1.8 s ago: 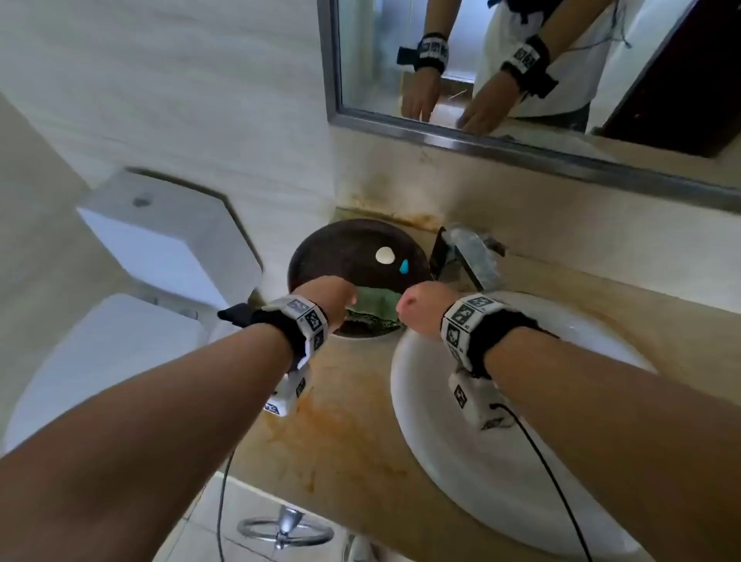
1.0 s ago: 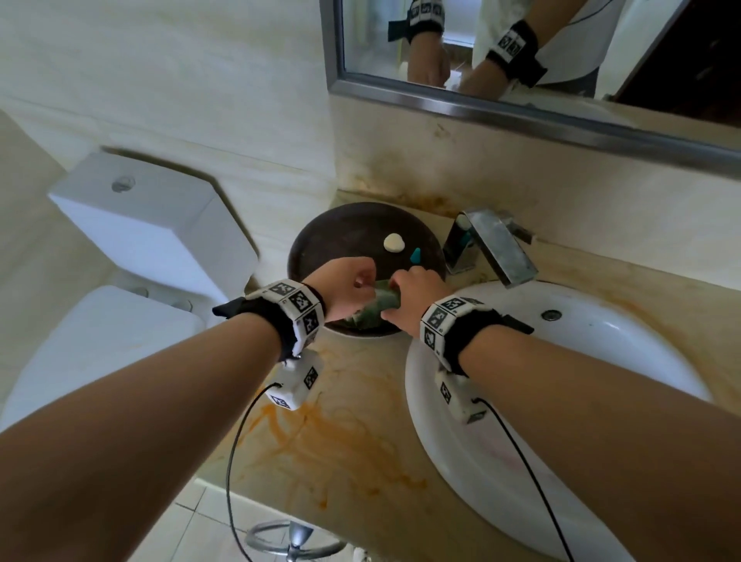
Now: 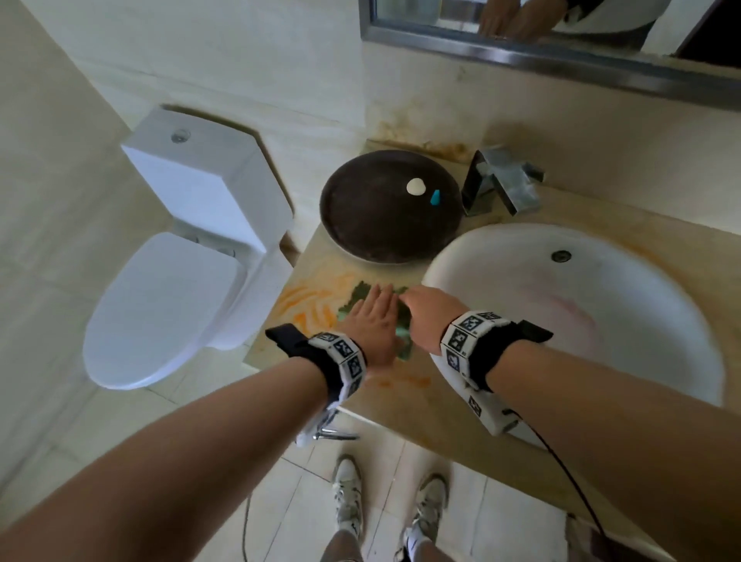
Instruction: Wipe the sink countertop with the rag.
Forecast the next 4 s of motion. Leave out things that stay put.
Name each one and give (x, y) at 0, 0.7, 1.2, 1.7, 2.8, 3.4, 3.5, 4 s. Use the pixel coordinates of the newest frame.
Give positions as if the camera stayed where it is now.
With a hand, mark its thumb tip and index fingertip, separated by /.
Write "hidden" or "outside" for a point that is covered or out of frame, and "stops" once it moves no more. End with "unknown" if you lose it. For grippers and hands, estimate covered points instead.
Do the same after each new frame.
green rag: (376, 315) (353, 301) (320, 286) (375, 321) (390, 313) (302, 326) (292, 322) (281, 326)
left hand: (404, 333)/(396, 289) (382, 326)/(378, 284) (351, 304)/(342, 267) (402, 360)/(403, 313) (432, 355)/(417, 303) (333, 361)/(335, 313) (321, 355)/(319, 308) (310, 356)/(306, 310)
right hand: (409, 320)/(399, 302) (432, 309)/(420, 280) (437, 322)/(439, 276) (435, 317)/(435, 277) (427, 331)/(430, 279) (432, 332)/(426, 280) stops

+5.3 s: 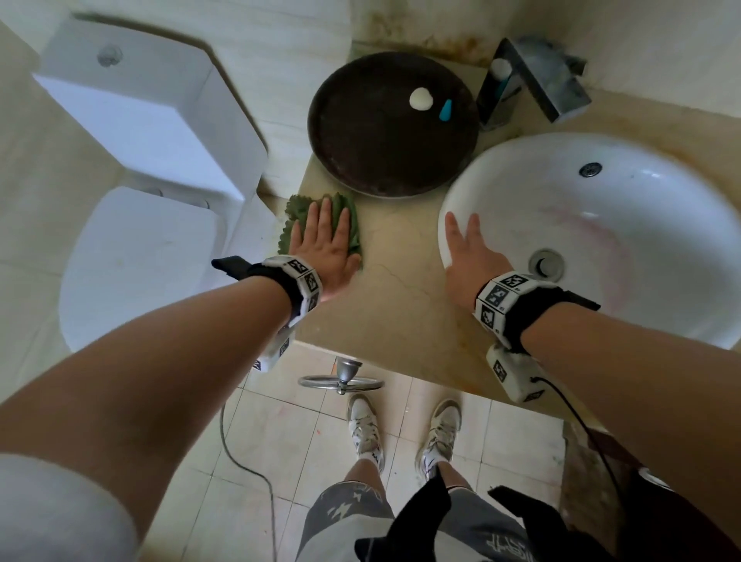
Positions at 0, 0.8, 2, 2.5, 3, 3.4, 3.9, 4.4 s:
green rag: (321, 229) (332, 262) (413, 272) (457, 343) (428, 334) (517, 382) (504, 373) (489, 371)
left hand: (358, 253)/(346, 208) (368, 295)/(366, 246) (449, 311)/(442, 258) (499, 384)/(488, 327) (465, 358)/(452, 307) (560, 439)/(554, 375) (465, 366)/(483, 343) (455, 390)/(470, 324)
right hand: (459, 271)/(447, 212) (456, 270)/(446, 214) (463, 281)/(470, 227) (510, 326)/(489, 281) (536, 342)/(511, 290) (535, 337)/(505, 290) (497, 400)/(497, 349) (488, 389)/(470, 346)

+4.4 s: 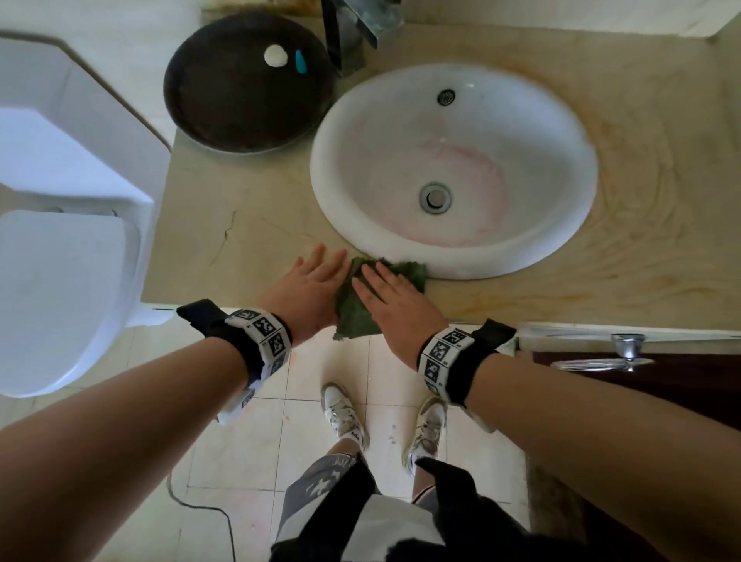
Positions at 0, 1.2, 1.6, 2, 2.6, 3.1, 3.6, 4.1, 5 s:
green rag: (377, 295) (485, 299) (541, 291) (541, 289) (532, 296) (554, 297) (649, 298) (700, 308) (644, 296)
left hand: (348, 318)/(351, 256) (439, 306)/(462, 262) (448, 312)/(469, 258) (457, 316)/(479, 251) (504, 319)/(513, 245) (522, 321)/(531, 244) (539, 320)/(560, 265) (546, 317)/(563, 265) (552, 317)/(570, 263)
right hand: (381, 312)/(355, 276) (471, 322)/(473, 297) (525, 298)/(534, 271) (523, 280)/(557, 261) (506, 301)/(532, 267) (530, 302)/(554, 263) (627, 297)/(659, 268) (674, 303)/(714, 282) (627, 303)/(653, 266)

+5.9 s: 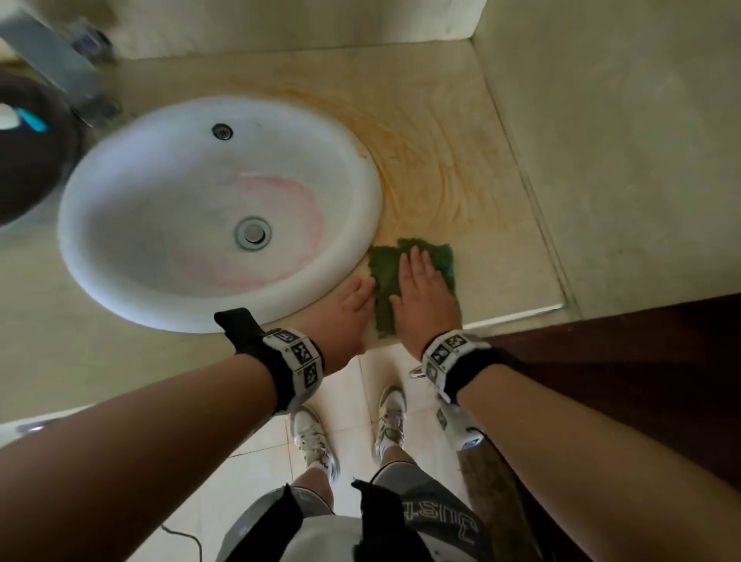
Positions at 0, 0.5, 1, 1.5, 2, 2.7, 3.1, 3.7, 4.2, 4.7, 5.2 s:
green rag: (412, 285) (412, 269) (396, 278) (399, 246) (397, 252) (413, 280) (521, 257) (510, 258) (444, 282) (431, 256) (496, 201)
left hand: (368, 344)/(375, 284) (368, 342)/(376, 281) (370, 345)/(376, 282) (367, 344)/(375, 281) (367, 346)/(375, 280) (373, 339)/(377, 281) (406, 314)/(402, 246) (409, 315)/(403, 242) (408, 314)/(403, 242) (414, 313)/(404, 244) (406, 315)/(402, 242)
right hand: (397, 292)/(413, 252) (399, 277)/(411, 238) (383, 292)/(380, 252) (381, 258)/(386, 223) (382, 268)/(383, 226) (394, 290)/(410, 248) (502, 262)/(530, 235) (487, 267)/(507, 233) (427, 297)/(433, 252) (417, 266)/(427, 226) (477, 208)/(500, 180)

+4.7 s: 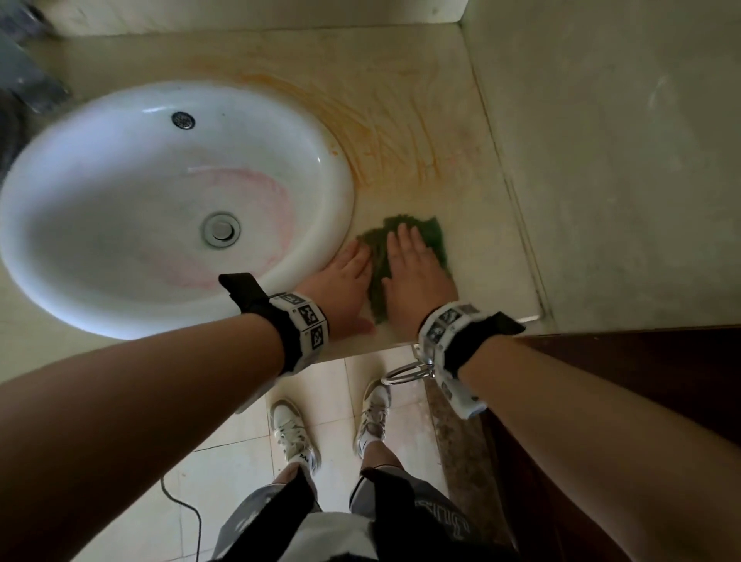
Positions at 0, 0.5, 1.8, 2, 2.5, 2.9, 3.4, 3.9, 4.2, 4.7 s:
green rag: (403, 262) (476, 203) (450, 163) (408, 165) (428, 206) (387, 197) (373, 151) (384, 200) (373, 153) (449, 225)
left hand: (382, 323)/(374, 249) (373, 324)/(372, 246) (384, 286)/(395, 211) (385, 286)/(394, 209) (359, 277)/(382, 215) (356, 288)/(376, 244) (354, 282)/(378, 240) (355, 287)/(378, 242) (353, 281)/(380, 239) (381, 274)/(390, 207)
right hand: (388, 273)/(400, 230) (455, 211)/(482, 181) (431, 172)/(452, 139) (395, 177)/(401, 138) (418, 222)/(417, 181) (376, 211)/(363, 175) (363, 166)/(353, 126) (386, 222)/(359, 182) (362, 171)/(348, 133) (433, 237)/(444, 196)

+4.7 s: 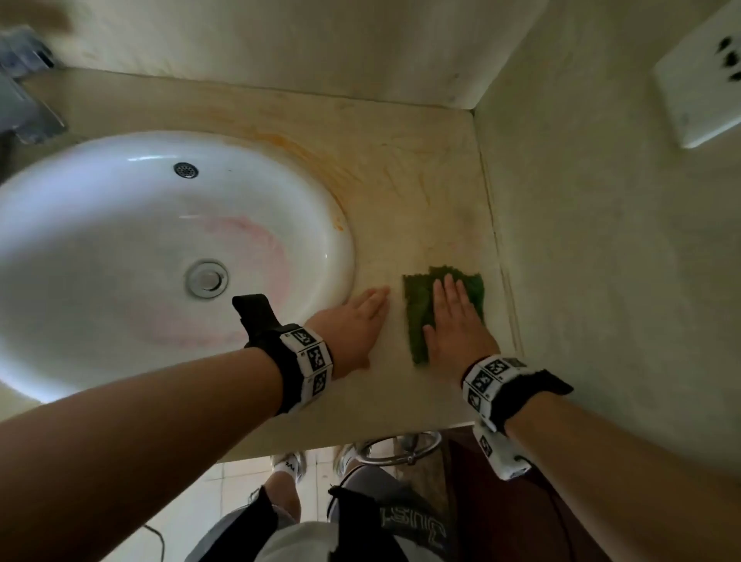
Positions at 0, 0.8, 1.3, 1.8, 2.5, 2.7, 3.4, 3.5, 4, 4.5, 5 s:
green rag: (443, 311) (413, 221) (469, 241) (452, 177) (459, 234) (464, 203) (383, 184) (391, 194) (424, 169) (370, 211) (325, 151)
left hand: (371, 358)/(389, 289) (373, 345)/(390, 270) (374, 343)/(392, 270) (378, 340)/(396, 267) (387, 334)/(394, 257) (394, 304)/(395, 225) (390, 306)/(398, 228) (389, 305)/(399, 230) (374, 301)/(391, 244) (368, 315)/(386, 253) (364, 314)/(387, 253)
right hand: (427, 321)/(442, 280) (397, 230)/(407, 194) (451, 252)/(470, 222) (432, 188)/(449, 161) (441, 247)/(455, 213) (447, 215)/(467, 185) (379, 203)/(373, 166) (388, 214)/(379, 179) (408, 190)/(417, 154) (366, 237)/(349, 205) (328, 180)/(303, 144)

